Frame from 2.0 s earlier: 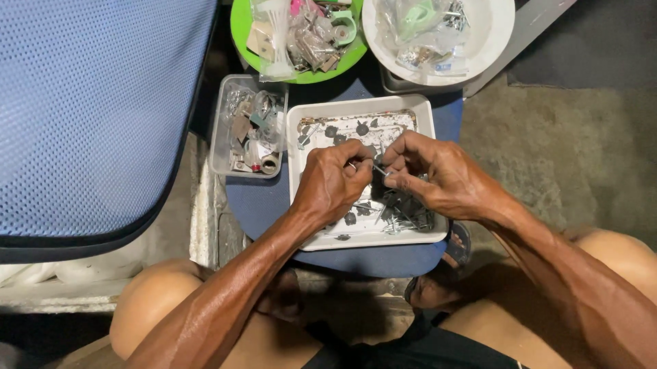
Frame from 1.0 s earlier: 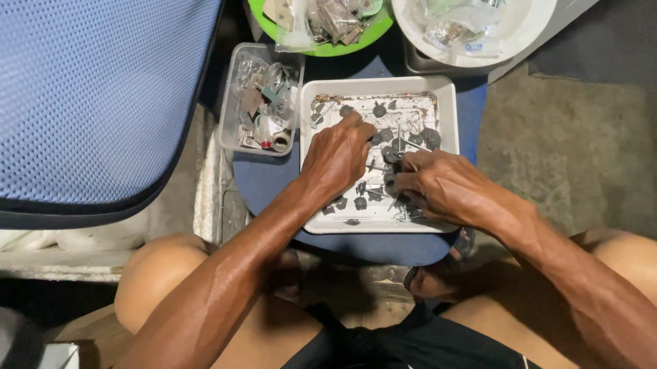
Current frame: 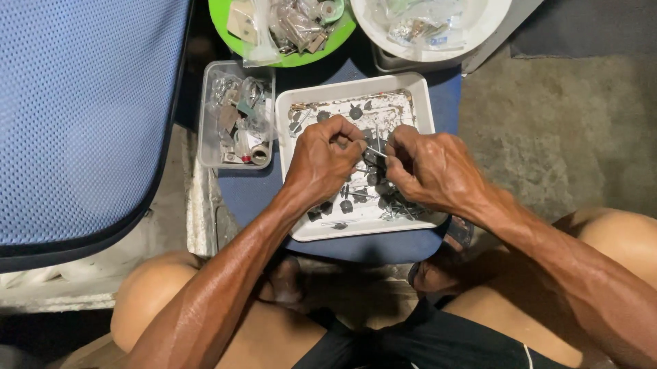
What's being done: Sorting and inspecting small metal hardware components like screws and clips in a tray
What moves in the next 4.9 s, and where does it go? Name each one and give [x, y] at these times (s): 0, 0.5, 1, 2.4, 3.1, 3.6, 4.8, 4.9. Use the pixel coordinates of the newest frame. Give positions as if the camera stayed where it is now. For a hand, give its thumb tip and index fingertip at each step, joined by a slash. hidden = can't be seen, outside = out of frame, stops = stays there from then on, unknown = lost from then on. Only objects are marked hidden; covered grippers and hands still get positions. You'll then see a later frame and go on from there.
silver metal screw: [376, 152] [371, 150] [359, 152] hidden hidden hidden hidden hidden
silver metal screw: hidden hidden hidden hidden [383, 162] [373, 146] [370, 147] [366, 147]
left hand: [357, 147]/[360, 146] [359, 147]/[366, 145] [351, 146]/[358, 144] [336, 153]/[336, 151] [347, 132]/[356, 136] [356, 142]/[361, 141] [358, 145]/[367, 146] [352, 151]/[365, 151]
right hand: [387, 160]/[397, 156] [379, 155]/[382, 157] [373, 161]/[370, 152] [397, 185]/[392, 181] [398, 165]/[404, 162] [390, 151]/[394, 149] [365, 159]/[373, 140] [363, 160]/[371, 145]

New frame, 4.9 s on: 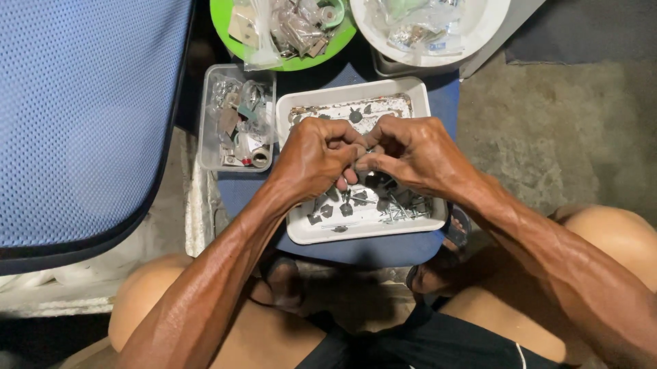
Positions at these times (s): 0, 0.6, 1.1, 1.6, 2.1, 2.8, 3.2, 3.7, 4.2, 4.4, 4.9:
silver metal screw: hidden hidden [387, 148] [379, 155] [371, 143] hidden hidden hidden hidden hidden hidden
left hand: [353, 154]/[366, 154] [344, 163]/[353, 164] [357, 157]/[360, 160] [366, 156]/[371, 150] [361, 144]/[371, 141] [340, 167]/[351, 167] [352, 161]/[360, 165] [353, 159]/[364, 154] [367, 165]/[370, 159] [372, 164]/[374, 159] [364, 165]/[368, 161]
right hand: [364, 163]/[371, 148] [406, 189]/[398, 184] [401, 170]/[408, 163] [391, 166]/[397, 168] [379, 145]/[375, 134] [407, 203]/[407, 196] [413, 210]/[409, 198] [410, 206]/[406, 196] [404, 160]/[400, 146] [401, 156]/[399, 141] [383, 164]/[382, 162]

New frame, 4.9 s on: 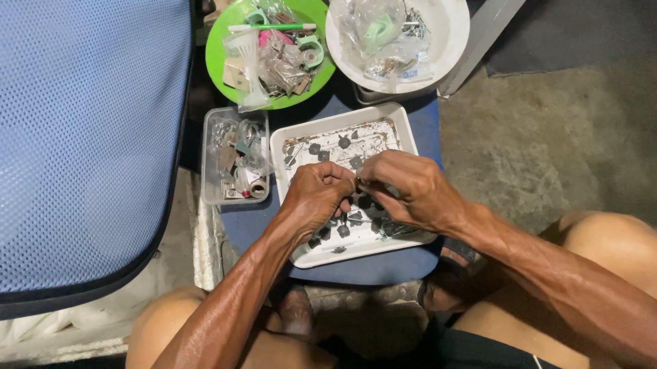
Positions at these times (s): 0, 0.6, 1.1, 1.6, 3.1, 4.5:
left hand: [351, 187]/[354, 182] [342, 177]/[347, 174] [347, 193]/[350, 194] [357, 193]/[361, 190] [338, 174]/[343, 167] [364, 186]/[361, 173]
right hand: [365, 185]/[363, 184] [357, 182]/[347, 177] [365, 207]/[342, 168] [387, 225]/[376, 219] [368, 187]/[357, 188] [386, 196]/[387, 192]

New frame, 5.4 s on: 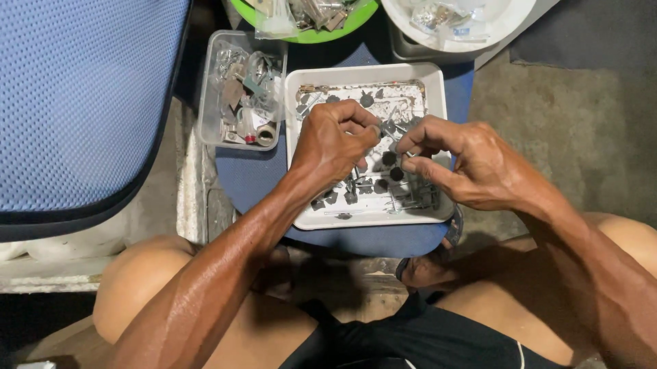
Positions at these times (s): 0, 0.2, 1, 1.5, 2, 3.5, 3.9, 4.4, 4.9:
silver metal screw: hidden hidden hidden hidden hidden hidden [401, 190] [409, 152] [400, 156]
left hand: [378, 132]/[378, 132] [376, 134]/[378, 135] [343, 167]/[345, 174] [369, 189]/[380, 189] [378, 150]/[375, 158] [364, 155]/[363, 156] [380, 157]/[381, 159] [381, 144]/[387, 141] [395, 153]/[403, 152]
right hand: [407, 166]/[400, 154] [403, 167]/[397, 156] [396, 180]/[399, 165] [421, 184]/[420, 172] [416, 169]/[408, 167] [395, 200]/[404, 200] [414, 203]/[415, 199] [419, 164]/[424, 165] [406, 158]/[409, 161]

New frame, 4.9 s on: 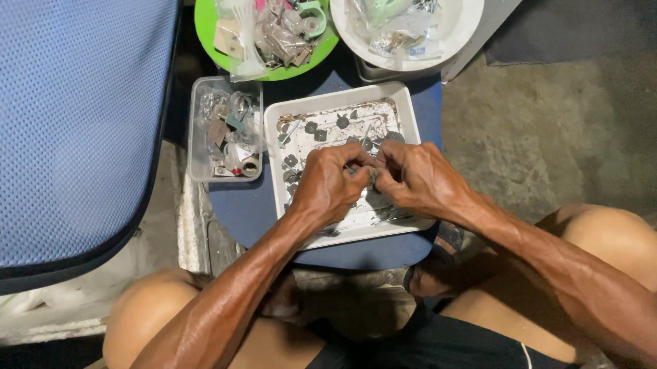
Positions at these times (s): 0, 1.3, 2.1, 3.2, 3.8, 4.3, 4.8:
left hand: [367, 168]/[375, 167] [363, 178]/[362, 194] [352, 165]/[357, 153] [340, 184]/[342, 184] [369, 170]/[367, 169] [357, 158]/[355, 160] [335, 148]/[337, 151]
right hand: [379, 172]/[382, 174] [418, 182]/[417, 182] [391, 176]/[380, 171] [407, 206]/[396, 199] [389, 209]/[388, 204] [392, 179]/[396, 180] [392, 134]/[392, 128]

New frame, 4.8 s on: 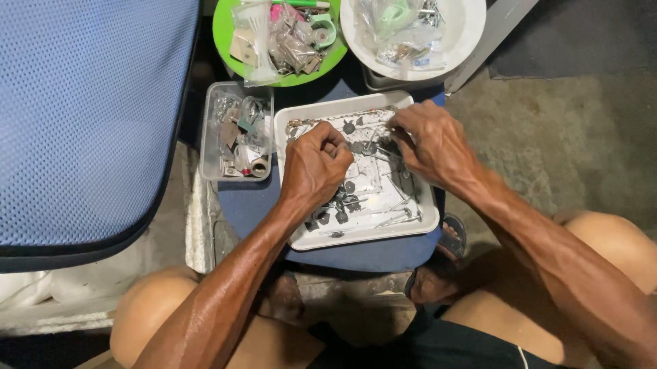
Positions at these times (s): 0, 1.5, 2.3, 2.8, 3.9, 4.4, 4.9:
left hand: [341, 150]/[344, 153] [360, 158]/[363, 154] [329, 204]/[336, 206] [319, 168]/[317, 167] [355, 151]/[357, 144] [369, 155]/[364, 153] [366, 157]/[365, 153]
right hand: [396, 138]/[396, 132] [392, 187]/[392, 185] [411, 180]/[404, 176] [405, 220]/[400, 218] [400, 173]/[397, 163] [395, 167]/[396, 164] [390, 161]/[395, 161]

